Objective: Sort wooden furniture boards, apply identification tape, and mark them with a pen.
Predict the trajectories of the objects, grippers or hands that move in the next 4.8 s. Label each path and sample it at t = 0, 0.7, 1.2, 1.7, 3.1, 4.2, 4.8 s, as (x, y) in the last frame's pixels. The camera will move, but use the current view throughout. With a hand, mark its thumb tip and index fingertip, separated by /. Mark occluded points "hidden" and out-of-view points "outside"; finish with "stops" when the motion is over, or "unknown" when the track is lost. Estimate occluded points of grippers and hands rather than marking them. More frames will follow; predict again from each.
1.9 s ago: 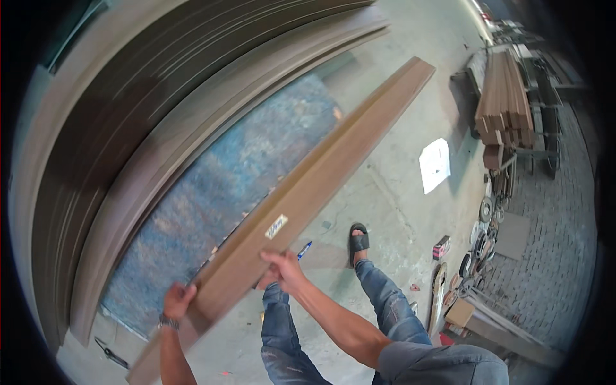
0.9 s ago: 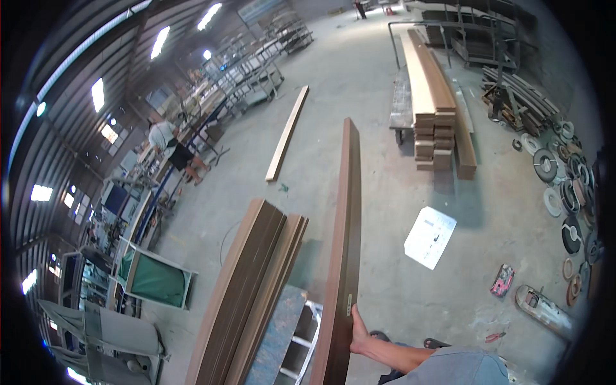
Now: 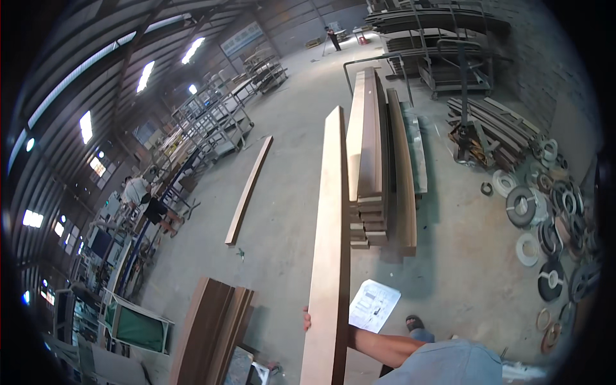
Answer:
wooden board with tape label: (330, 279) (359, 166) (366, 124) (365, 115) (371, 136) (350, 149) (350, 149)
right hand: (320, 306)/(304, 309) (354, 175)/(340, 175) (360, 138)/(349, 137) (368, 200)/(367, 204) (379, 194)/(392, 198) (355, 327)/(352, 325) outside

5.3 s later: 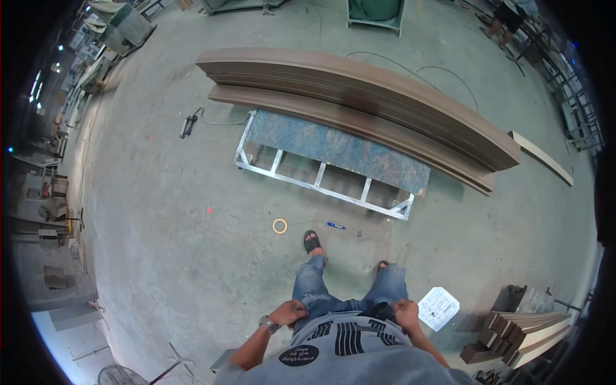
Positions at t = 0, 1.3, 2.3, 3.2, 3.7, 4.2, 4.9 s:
long brown wooden board: (351, 120) (351, 120) (343, 117) (331, 141) (318, 168) (324, 180) (295, 172)
left hand: (308, 313)/(302, 316) (374, 174)/(375, 162) (374, 172)/(373, 160) (300, 136)/(304, 139) (308, 166)/(311, 170) (305, 174)/(307, 175) (327, 173)/(324, 168)
right hand: (392, 304)/(396, 306) (451, 174)/(452, 173) (392, 154)/(392, 129) (371, 191)/(373, 167) (383, 212)/(383, 187) (378, 215)/(375, 190) (375, 180)/(385, 163)

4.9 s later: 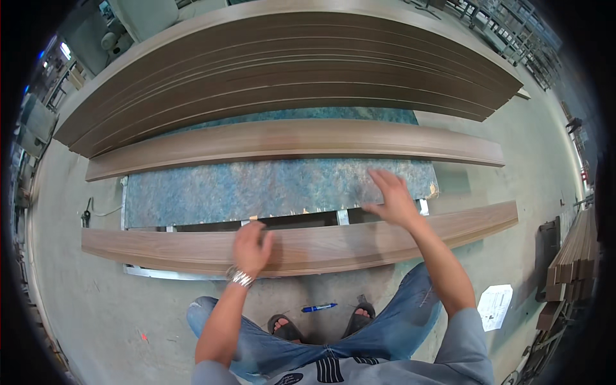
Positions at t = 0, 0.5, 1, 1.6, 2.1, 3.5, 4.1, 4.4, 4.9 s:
brown wooden board with loose strip: (303, 138) (247, 138) (280, 153) (234, 164) (220, 173) hidden hidden hidden hidden
left hand: (269, 235)/(262, 228) (286, 226)/(276, 227) (285, 226)/(276, 225) (288, 226)/(279, 225) (255, 201)/(253, 196) unknown
right hand: (365, 210)/(372, 171) (313, 157)/(296, 121) (312, 175)/(294, 138) (303, 177)/(283, 137) (313, 181)/(319, 164) unknown

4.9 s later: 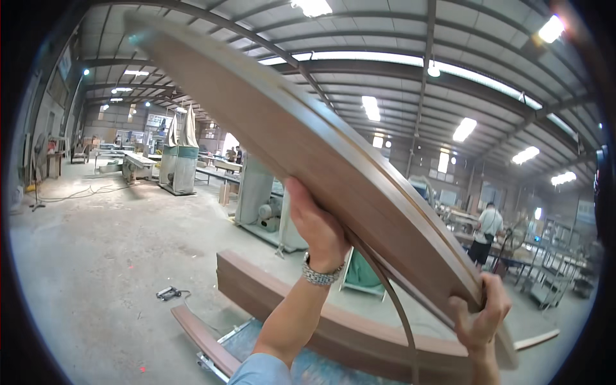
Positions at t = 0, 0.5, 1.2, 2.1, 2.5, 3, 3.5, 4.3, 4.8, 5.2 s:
brown wooden board with loose strip: (351, 188) (428, 95) (483, 256) outside outside outside outside outside stops
left hand: (285, 183)/(310, 163) outside/(393, 5) (512, 255)/(497, 192) (199, 295)/(187, 305) (211, 320)/(196, 325) (260, 354)/(249, 354) (274, 350)/(264, 350) (261, 364)/(256, 352) (234, 335)/(223, 327) (225, 327)/(216, 321)
right hand: (453, 295)/(481, 280) (498, 152)/(496, 172) (554, 234)/(540, 230) (510, 375)/(508, 369) outside outside outside outside outside outside

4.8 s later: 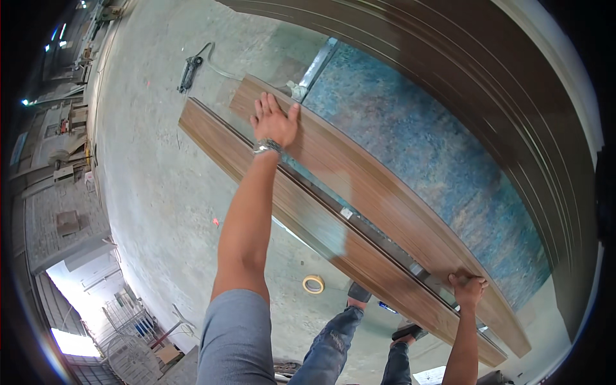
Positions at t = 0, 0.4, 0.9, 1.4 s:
left hand: (296, 105)/(268, 94) (274, 87)/(254, 80) (357, 150)/(323, 130) (425, 231)/(408, 198)
right hand: (450, 279)/(486, 278) (455, 285)/(489, 281) (446, 279)/(482, 278) (442, 265)/(476, 267)

